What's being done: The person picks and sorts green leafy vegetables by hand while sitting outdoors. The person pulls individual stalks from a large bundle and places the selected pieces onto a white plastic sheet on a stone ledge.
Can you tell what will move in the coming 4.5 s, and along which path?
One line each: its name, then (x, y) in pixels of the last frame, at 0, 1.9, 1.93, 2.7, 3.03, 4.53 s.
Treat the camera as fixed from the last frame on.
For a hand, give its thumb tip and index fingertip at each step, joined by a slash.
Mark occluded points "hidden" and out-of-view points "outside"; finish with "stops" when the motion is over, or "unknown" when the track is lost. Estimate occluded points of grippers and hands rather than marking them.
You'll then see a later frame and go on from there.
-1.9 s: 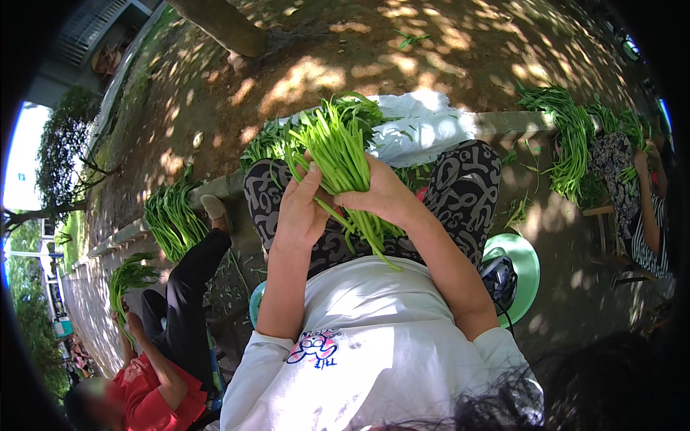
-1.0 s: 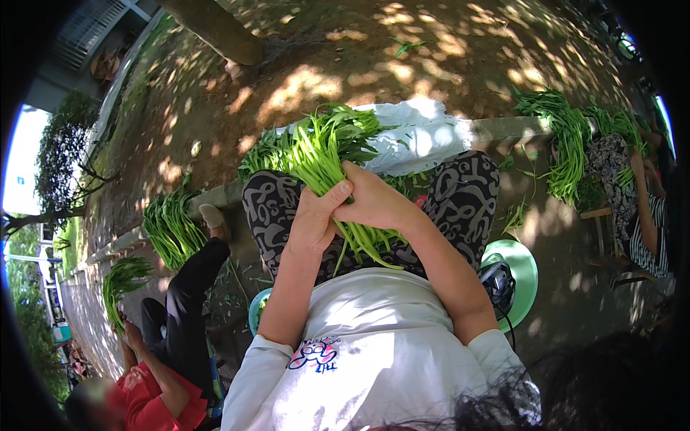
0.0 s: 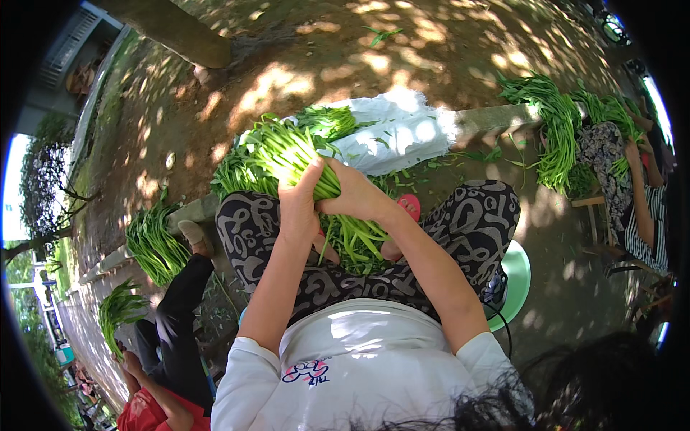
thick bunch of green leafy stalks: (300, 164) (257, 191) stops
smaller bunch of long green leafy stalks: hidden hidden hidden hidden (241, 201) (172, 190)
left hand: (317, 163)/(314, 153) (221, 210)/(216, 202) (222, 210)/(217, 202) (259, 245)/(247, 244) (260, 219)/(239, 216) (175, 197)/(178, 195)
right hand: (321, 208)/(320, 170) (415, 149)/(432, 129) (413, 149)/(432, 129) (324, 127)/(324, 117) (302, 150)/(302, 146) (304, 147)/(304, 147)

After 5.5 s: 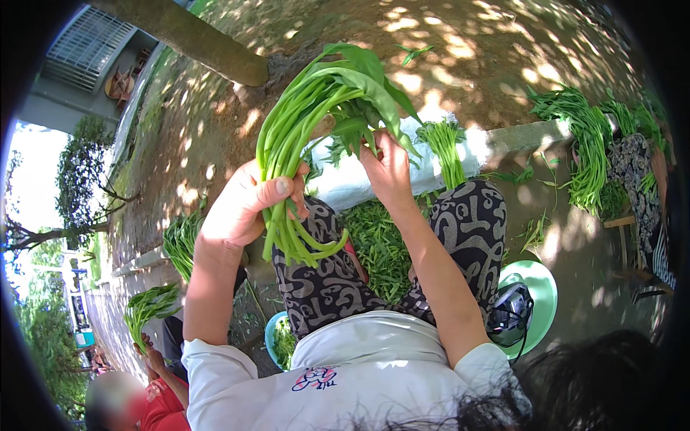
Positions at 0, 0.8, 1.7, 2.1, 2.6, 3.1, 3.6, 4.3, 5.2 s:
smaller bunch of long green leafy stalks: (296, 124) (309, 203) (310, 218) (313, 217) (296, 221) (317, 217) (312, 218) stops
single green leafy stalk: hidden hidden (366, 202) (340, 214) (392, 188) hidden hidden hidden hidden
left hand: (283, 181)/(302, 168) (325, 214)/(325, 203) (319, 224)/(323, 215) (323, 228)/(326, 217) (308, 225)/(308, 216) (319, 226)/(332, 216) (328, 228)/(326, 217) (324, 228)/(324, 221) (316, 224)/(321, 219)
right hand: (353, 147)/(360, 135) (336, 198)/(338, 193) (347, 199)/(353, 192) (330, 226)/(334, 220) (383, 170)/(384, 169) (334, 226)/(339, 215) (338, 222)/(343, 214) (334, 233)/(336, 221) (325, 230)/(331, 223)

